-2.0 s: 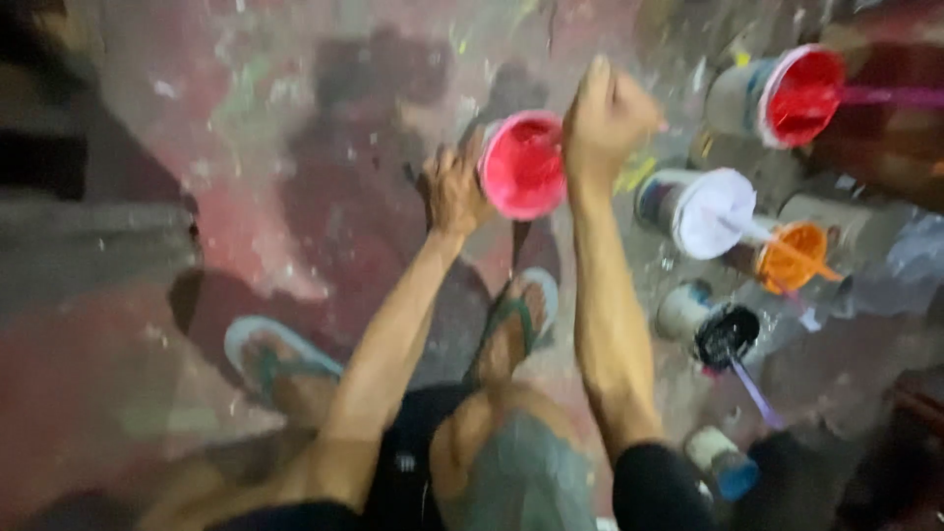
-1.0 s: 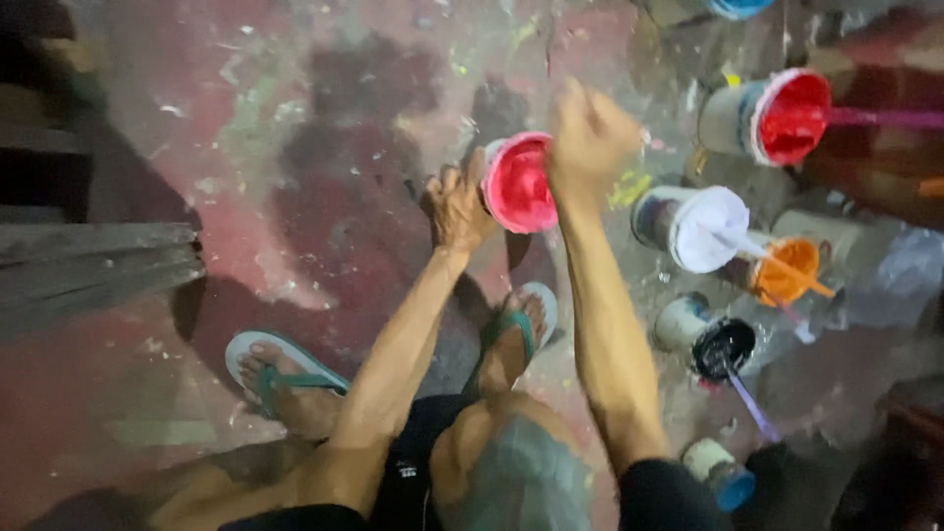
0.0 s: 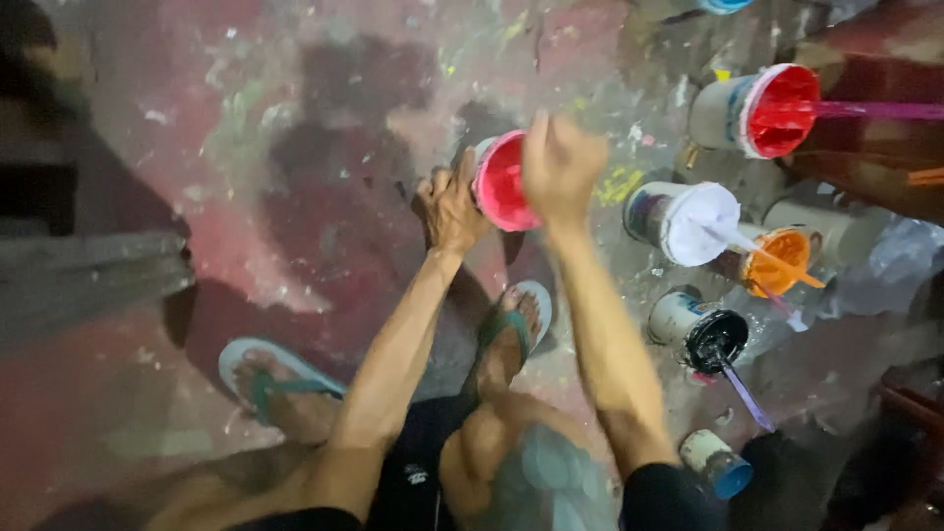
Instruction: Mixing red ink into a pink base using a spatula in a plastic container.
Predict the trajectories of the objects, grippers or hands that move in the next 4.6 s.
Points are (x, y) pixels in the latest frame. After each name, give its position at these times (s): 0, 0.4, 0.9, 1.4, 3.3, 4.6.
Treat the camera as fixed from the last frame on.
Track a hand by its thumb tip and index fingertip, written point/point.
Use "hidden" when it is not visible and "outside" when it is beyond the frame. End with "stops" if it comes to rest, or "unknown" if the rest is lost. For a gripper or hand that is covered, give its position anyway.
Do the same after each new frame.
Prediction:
plastic tub of pink ink: (506, 180) (523, 180) (520, 182) (547, 155) (563, 145) (561, 167)
pink-coated mixing spatula: hidden (531, 194) (524, 182) (546, 170) hidden (610, 140)
left hand: (493, 199)/(471, 151) (481, 199)/(467, 150) (478, 203)/(462, 167) (518, 234)/(513, 221) (537, 172)/(518, 128) (523, 182)/(506, 138)
right hand: (537, 137)/(539, 187) (538, 181)/(544, 223) (569, 165)/(556, 188) (578, 142)/(567, 183) (594, 114)/(597, 128) (694, 109)/(661, 149)

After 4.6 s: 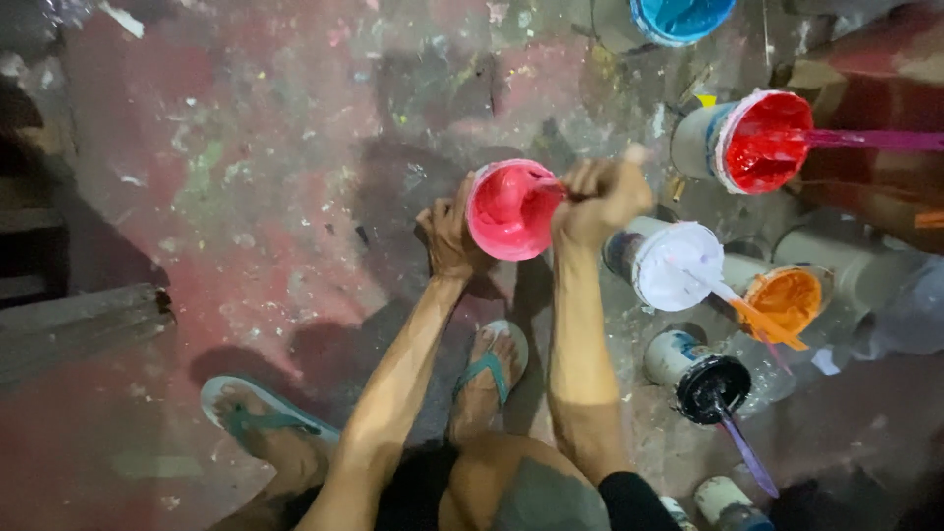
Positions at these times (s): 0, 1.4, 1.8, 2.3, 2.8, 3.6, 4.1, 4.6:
plastic tub of pink ink: (512, 209) (533, 193) (529, 196) (523, 210) (530, 209) (534, 198) (533, 177) (529, 230)
pink-coated mixing spatula: (552, 186) (579, 162) (539, 192) hidden hidden hidden (523, 196) (527, 224)
left hand: (493, 218)/(469, 175) (498, 218)/(498, 150) (503, 204)/(521, 171) (502, 214)/(507, 180) (512, 221)/(488, 169) (505, 215)/(487, 181) (507, 199)/(486, 161) (513, 185)/(484, 150)
right hand: (637, 152)/(607, 194) (669, 130)/(644, 183) (547, 194)/(574, 228) (534, 179)/(544, 233) (570, 155)/(551, 188) (564, 222)/(563, 227) (518, 209)/(517, 254) (558, 142)/(544, 188)

